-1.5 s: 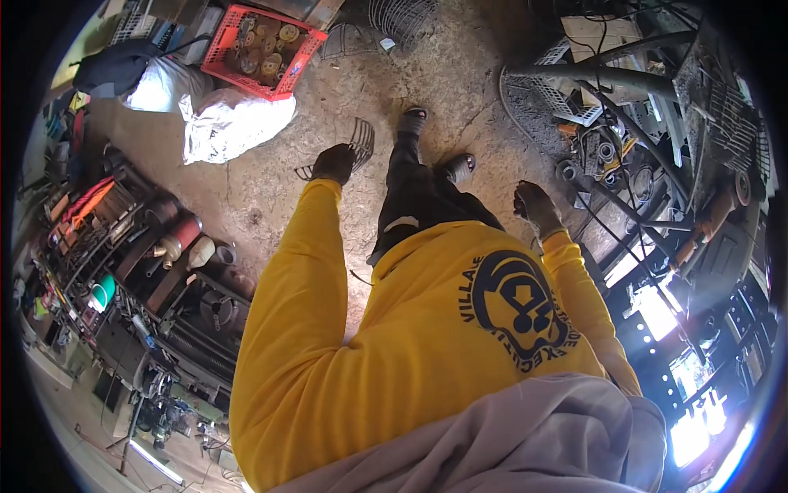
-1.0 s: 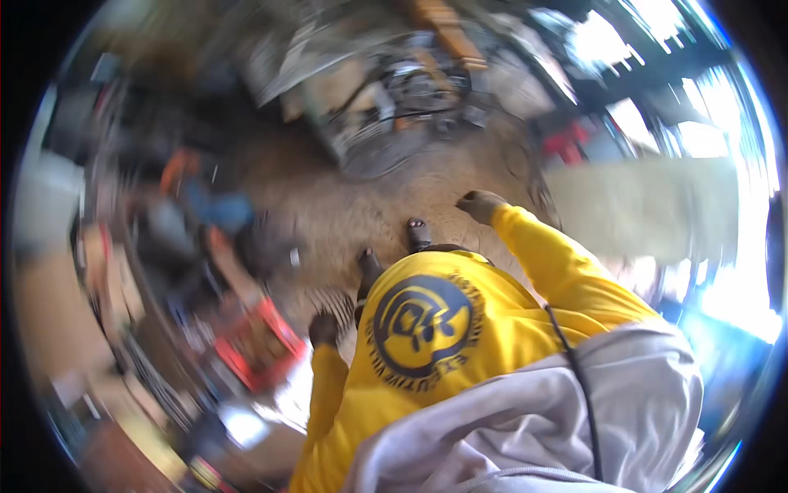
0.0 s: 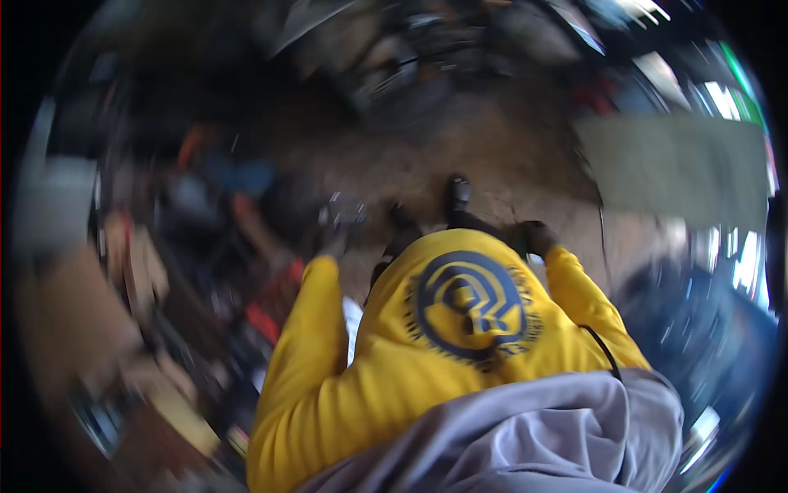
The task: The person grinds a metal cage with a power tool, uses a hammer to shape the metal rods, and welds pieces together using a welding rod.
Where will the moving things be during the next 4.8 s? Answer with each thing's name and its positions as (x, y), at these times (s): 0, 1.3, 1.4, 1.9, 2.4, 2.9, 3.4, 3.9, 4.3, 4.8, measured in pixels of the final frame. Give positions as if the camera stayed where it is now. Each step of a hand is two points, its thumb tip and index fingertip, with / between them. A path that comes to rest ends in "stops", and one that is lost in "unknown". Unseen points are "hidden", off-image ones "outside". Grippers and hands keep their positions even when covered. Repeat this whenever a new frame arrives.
small curved wire grille: (342, 212) (367, 264) stops
open wire cage frame: (325, 251) (325, 251) (325, 251) (338, 244) (316, 224) (275, 174) (265, 111) (286, 39) (255, 23) (221, 28)
left hand: (336, 233)/(330, 230) (326, 252)/(317, 259) (322, 254)/(314, 265) (352, 254)/(352, 255) (314, 260)/(306, 258) (237, 235)/(228, 223) (214, 160)/(198, 149) (235, 62)/(178, 48) (192, 28)/(189, 25) (159, 28)/(164, 32)
right hand: (514, 220)/(514, 222) (505, 221)/(508, 218) (507, 221)/(512, 219) (505, 225)/(510, 224) (399, 188)/(399, 185) (334, 77)/(279, 140) (337, 67)/(317, 80) (364, 47)/(348, 52) (303, 26)/(309, 27) (453, 4)/outside

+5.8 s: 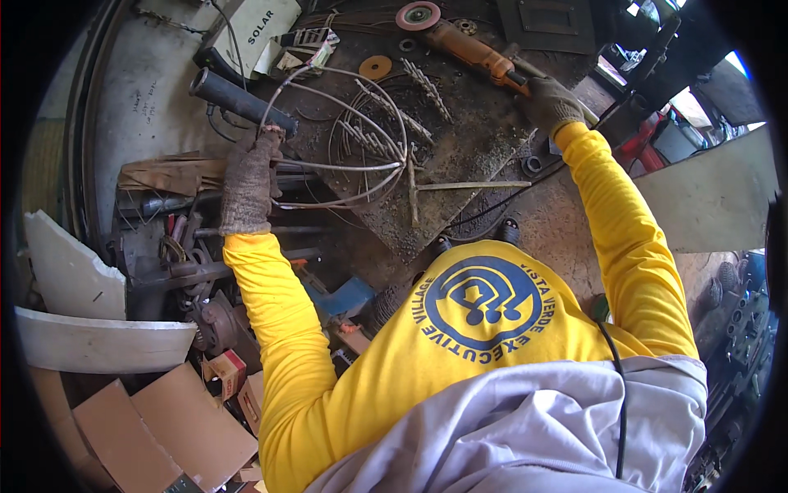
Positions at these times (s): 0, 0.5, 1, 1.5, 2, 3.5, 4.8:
open wire cage frame: (332, 138) (324, 147) (277, 184) (295, 238) (312, 287) (311, 263) (308, 250)
T-shaped metal chipping hammer: (456, 186) (448, 185) (427, 110) (346, 77) stops
short thin metal rod: (366, 180) (366, 180) (366, 180) (366, 180) (377, 183) (340, 137) hidden
left hand: (272, 130)/(276, 135) (264, 136)/(268, 141) (223, 204)/(229, 203) (258, 271)/(262, 265) (287, 322)/(292, 317) (287, 293)/(294, 288) (277, 280)/(276, 273)
right hand: (520, 100)/(530, 92) (486, 195)/(481, 170) (476, 132)/(472, 115) (365, 70)/(353, 59) (366, 161)/(358, 165) (314, 124)/(308, 117) (343, 151)/(347, 149)

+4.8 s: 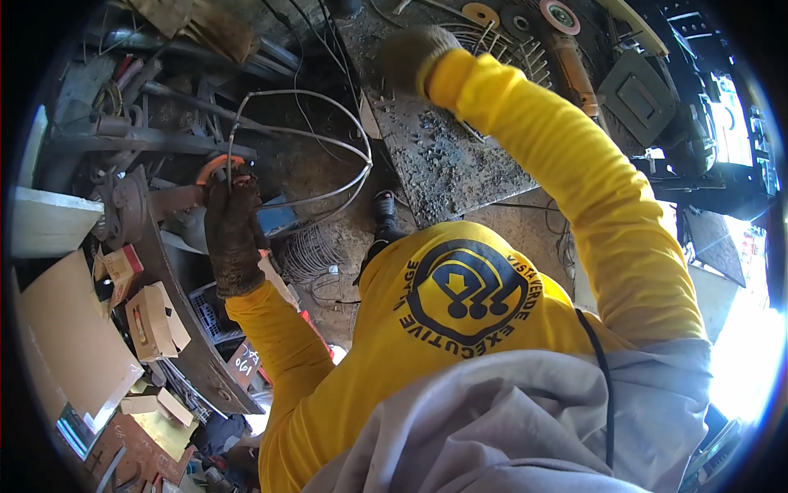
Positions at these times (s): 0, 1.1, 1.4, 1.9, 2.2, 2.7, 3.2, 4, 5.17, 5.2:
open wire cage frame: (299, 158) (307, 152) (304, 160) (305, 155) (319, 131) (504, 74) (492, 76) (485, 78) stops
left hand: (244, 182)/(241, 171) (251, 178)/(253, 173) (246, 187)/(251, 179) (241, 187)/(243, 175) (234, 148)/(237, 145) (515, 18)/(496, 16) (492, 23)/(481, 2) (432, 36)/(423, 25) stops
right hand: (401, 69)/(400, 70) outside (387, 51)/(384, 47) (372, 47)/(373, 41) (444, 132)/(444, 97) (527, 196)/(534, 177) (516, 178)/(525, 158) (504, 148)/(518, 138) (513, 143)/(522, 143) (513, 142)/(522, 143)

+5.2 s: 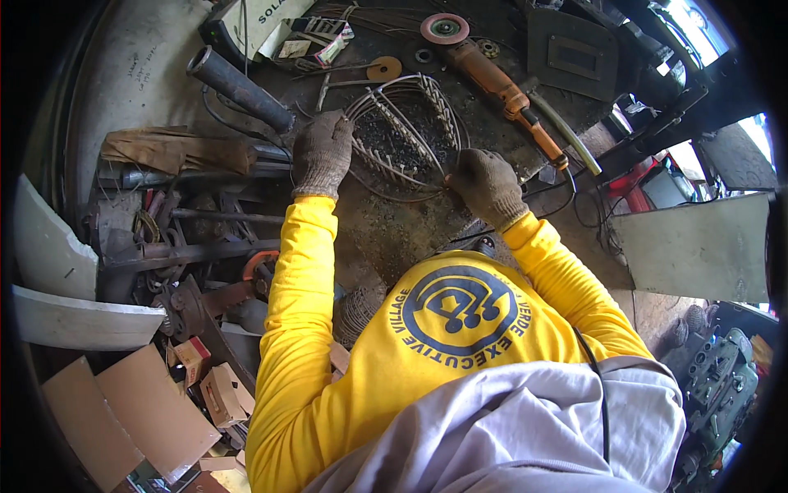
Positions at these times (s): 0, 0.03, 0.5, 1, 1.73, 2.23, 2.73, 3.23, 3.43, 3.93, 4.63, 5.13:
left hand: (347, 121)/(338, 112) (346, 121)/(338, 113) (348, 123)/(343, 117) (337, 147)/(331, 136) (410, 176)/(414, 125) (407, 179)/(415, 130) (404, 179)/(415, 129) (409, 180)/(414, 130) (412, 181)/(416, 134) (435, 192)/(432, 163) (419, 172)/(406, 126) (409, 172)/(423, 157)
right hand: (452, 177)/(465, 172) (451, 177)/(465, 171) (446, 185)/(464, 158) (446, 183)/(462, 146) (453, 199)/(463, 162) (445, 194)/(456, 165) (467, 190)/(473, 164) (451, 188)/(458, 162) (450, 185)/(458, 163) (453, 185)/(461, 167) (450, 187)/(458, 166) (558, 192)/(567, 176)

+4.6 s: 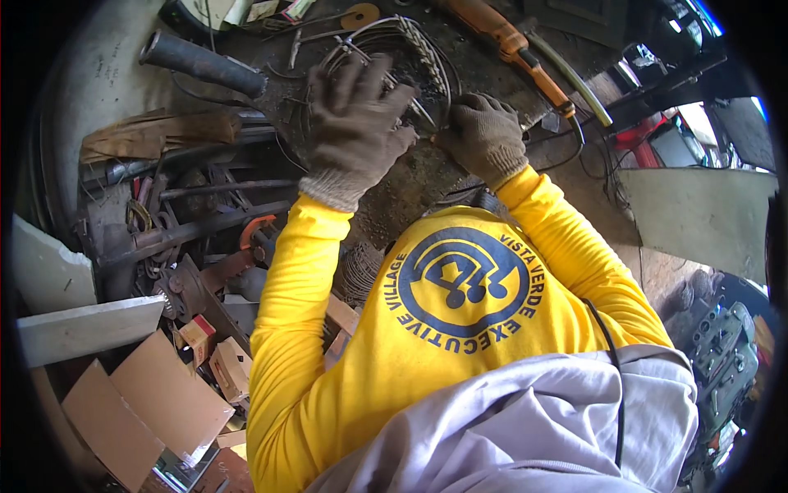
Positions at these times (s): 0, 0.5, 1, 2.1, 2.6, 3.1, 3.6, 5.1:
open wire cage frame: (388, 84) (379, 87) (360, 88) (371, 85) (362, 88) stops
welding electrode holder: hidden hidden (673, 72) (697, 108) (659, 124) (653, 137) (641, 190) (665, 175)
left hand: (405, 123)/(385, 74) (394, 124)/(409, 106) (375, 137)/(381, 111) (410, 145)/(420, 101) (623, 220)/(637, 198) (629, 179)/(621, 167) outside unknown
right hand: (442, 138)/(451, 115) (566, 144)/(575, 126) (669, 82)/(679, 93) (675, 121)/(668, 115) (630, 173)/(635, 149) (632, 152)/(649, 132) (630, 200)/(642, 202) (653, 185)/(660, 185)

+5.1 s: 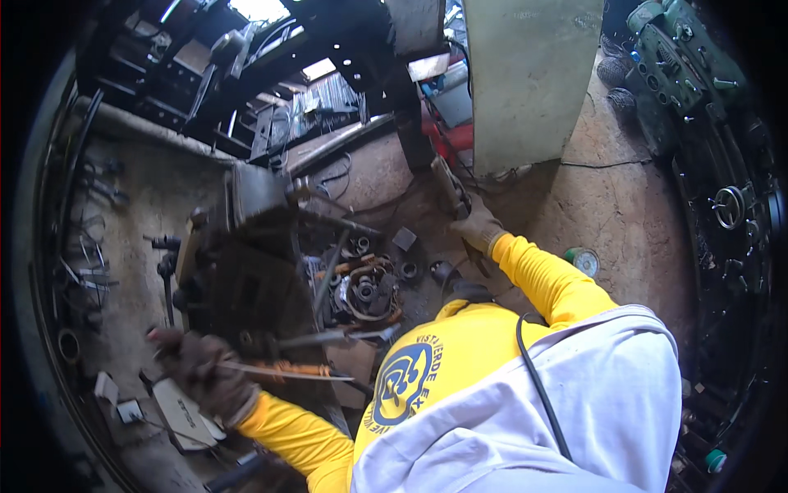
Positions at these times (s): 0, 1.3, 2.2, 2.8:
welding electrode holder: (452, 194) (447, 333) (432, 342) (435, 339)
long welding rod: (271, 371) (380, 354) (366, 382) (336, 417)
left hand: (154, 346)/(157, 340) (372, 387)/(362, 366) (358, 409)/(348, 389) (352, 394)/(341, 379)
right hand: (451, 228)/(466, 197) (474, 381)/(439, 342) (463, 386)/(429, 347) (457, 365)/(444, 351)

